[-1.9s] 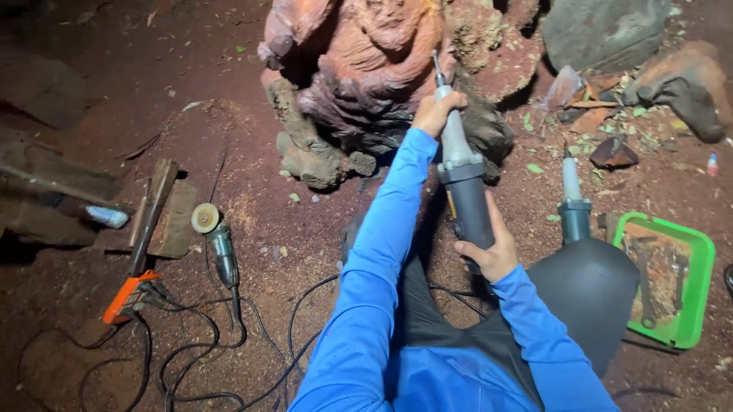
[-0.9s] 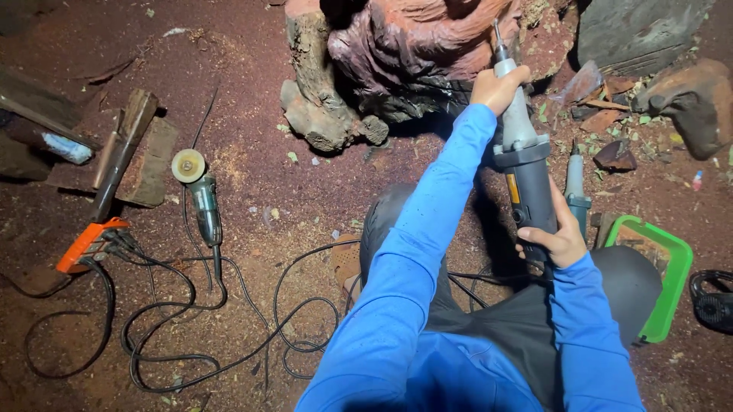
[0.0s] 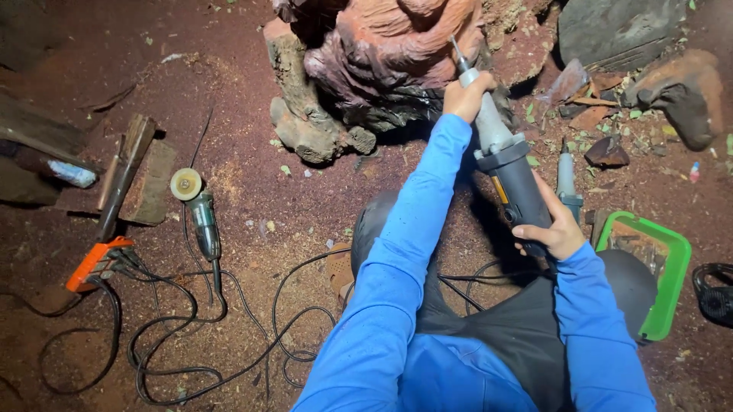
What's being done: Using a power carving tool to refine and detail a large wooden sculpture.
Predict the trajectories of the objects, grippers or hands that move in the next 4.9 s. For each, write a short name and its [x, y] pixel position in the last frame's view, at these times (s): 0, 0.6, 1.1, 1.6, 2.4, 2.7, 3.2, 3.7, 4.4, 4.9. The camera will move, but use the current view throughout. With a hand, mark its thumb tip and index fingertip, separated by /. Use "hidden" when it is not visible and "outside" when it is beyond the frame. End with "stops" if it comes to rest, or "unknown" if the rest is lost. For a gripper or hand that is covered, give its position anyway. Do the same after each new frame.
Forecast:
gray and black die grinder: [505, 161] [514, 157] [516, 151] [515, 151] [513, 144] [520, 145] [529, 146] [526, 149] [517, 156] [515, 156]
left hand: [489, 80]/[486, 89] [494, 77]/[491, 84] [494, 74]/[491, 82] [490, 75]/[491, 75] [493, 63]/[483, 69] [501, 64]/[481, 73] [501, 72]/[496, 79] [499, 76]/[492, 83] [483, 96]/[489, 74] [484, 90]/[484, 75]
right hand: [520, 235]/[529, 171] [534, 233]/[542, 165] [536, 229]/[547, 163] [538, 227]/[548, 162] [528, 219]/[546, 153] [539, 220]/[552, 156] [556, 222]/[561, 157] [556, 223]/[558, 160] [551, 230]/[553, 165] [550, 230]/[552, 165]

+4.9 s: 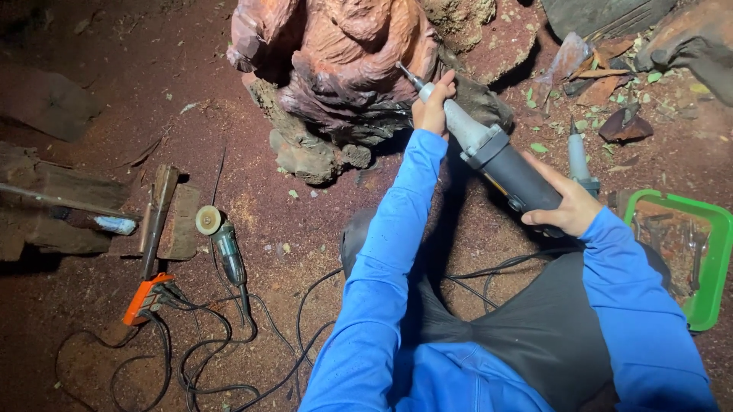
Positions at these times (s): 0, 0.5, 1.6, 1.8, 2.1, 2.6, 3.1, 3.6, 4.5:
left hand: [448, 90]/[449, 74] [448, 94]/[452, 76] [451, 92]/[454, 74] [449, 93]/[452, 75] [447, 99]/[455, 77] [445, 99]/[456, 78] [440, 101]/[445, 100] [434, 105]/[440, 102] [437, 108]/[452, 78]
right hand: [531, 224]/[524, 156] [532, 224]/[525, 158] [530, 226]/[525, 158] [528, 227]/[525, 158] [526, 229]/[524, 160] [526, 228]/[523, 159] [508, 224]/[510, 158] [522, 226]/[516, 158] [522, 227]/[516, 161]

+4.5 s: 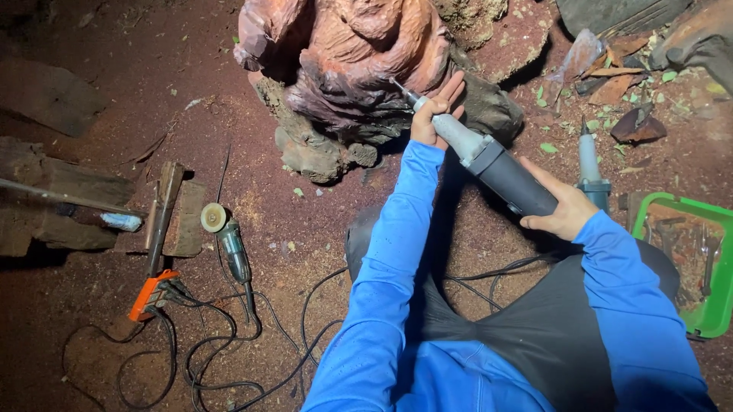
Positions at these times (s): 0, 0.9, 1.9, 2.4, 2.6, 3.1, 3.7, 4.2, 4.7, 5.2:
left hand: [441, 107]/[457, 76] [447, 101]/[457, 77] [437, 111]/[440, 111] [428, 102]/[428, 103] [435, 99]/[441, 91] [446, 106]/[443, 108] [451, 101]/[457, 79] [454, 102]/[456, 104] [457, 96]/[460, 76] [454, 95]/[460, 79]
right hand: [529, 228]/[523, 160] [529, 228]/[526, 158] [502, 231]/[510, 168] [503, 219]/[503, 152] [506, 217]/[507, 151] [508, 233]/[520, 167] [512, 228]/[515, 159] stops

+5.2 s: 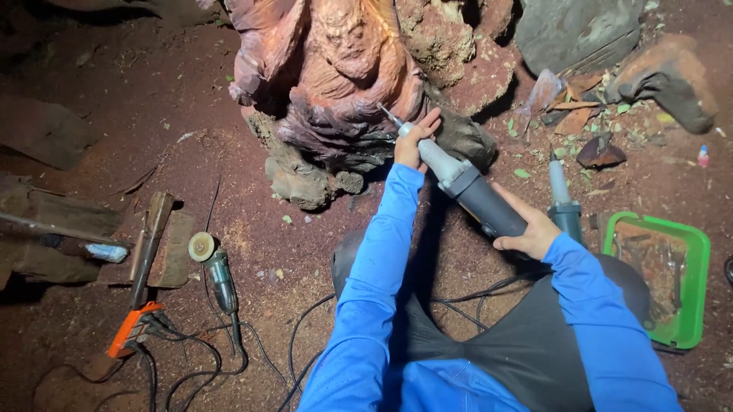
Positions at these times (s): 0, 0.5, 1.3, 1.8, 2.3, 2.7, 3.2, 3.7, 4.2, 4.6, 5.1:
left hand: [428, 129]/[433, 116] [438, 122]/[437, 110] [438, 118]/[434, 109] [435, 120]/[432, 107] [434, 123]/[431, 107] [435, 118]/[433, 105] [437, 113]/[434, 104] [436, 108]/[440, 112] [433, 121]/[436, 102] stops
right hand: [489, 248]/[489, 186] [499, 244]/[501, 183] [499, 244]/[501, 184] [490, 245]/[494, 184] [489, 250]/[495, 186] [480, 247]/[490, 189] [475, 243]/[486, 188] [480, 251]/[486, 187] stops

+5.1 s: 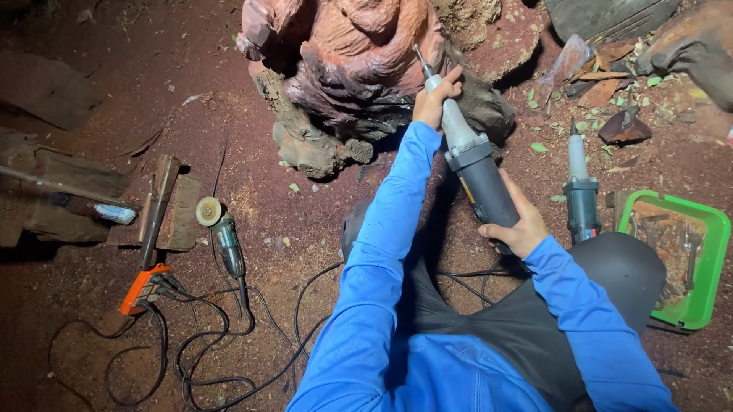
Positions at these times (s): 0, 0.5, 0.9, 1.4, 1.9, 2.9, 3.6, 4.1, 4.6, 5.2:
gray and black die grinder: [471, 157] [469, 160] [469, 160] [465, 157] [463, 158] [462, 170] [464, 226] [443, 232] [424, 245] [449, 202]
left hand: [452, 91]/[458, 70] [447, 98]/[453, 75] [448, 100]/[453, 73] [440, 89]/[447, 75] [441, 93]/[450, 78] [442, 102]/[451, 84] [467, 152]/[472, 146] [460, 165]/[459, 164] [429, 182]/[425, 183] [434, 137]/[431, 135]
right hand: [485, 234]/[501, 171] [486, 237]/[500, 172] [486, 238]/[501, 174] [475, 231]/[494, 168] [476, 229]/[494, 167] [466, 240]/[491, 179] [441, 286]/[469, 236] [428, 292]/[461, 246] [419, 308]/[446, 259] [467, 277]/[481, 210]

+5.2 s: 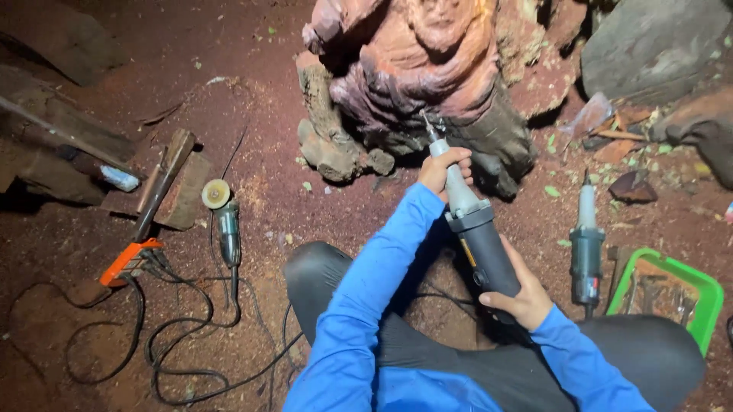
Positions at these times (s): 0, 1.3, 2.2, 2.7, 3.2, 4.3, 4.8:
gray and black die grinder: [471, 221] [443, 186] [404, 179] [402, 200] [388, 186] [452, 121] [450, 115]
left hand: [467, 156]/[463, 153] [439, 120]/[434, 115] [379, 131]/[379, 123] [384, 138]/[386, 132] [363, 123]/[368, 120] [407, 64]/[409, 70] [402, 66]/[408, 61]
right hand: [479, 298]/[500, 234] [440, 252]/[464, 195] [422, 235]/[429, 178] [435, 264]/[423, 214] [514, 318]/[480, 298] [503, 199]/[503, 140] [512, 183]/[500, 120]

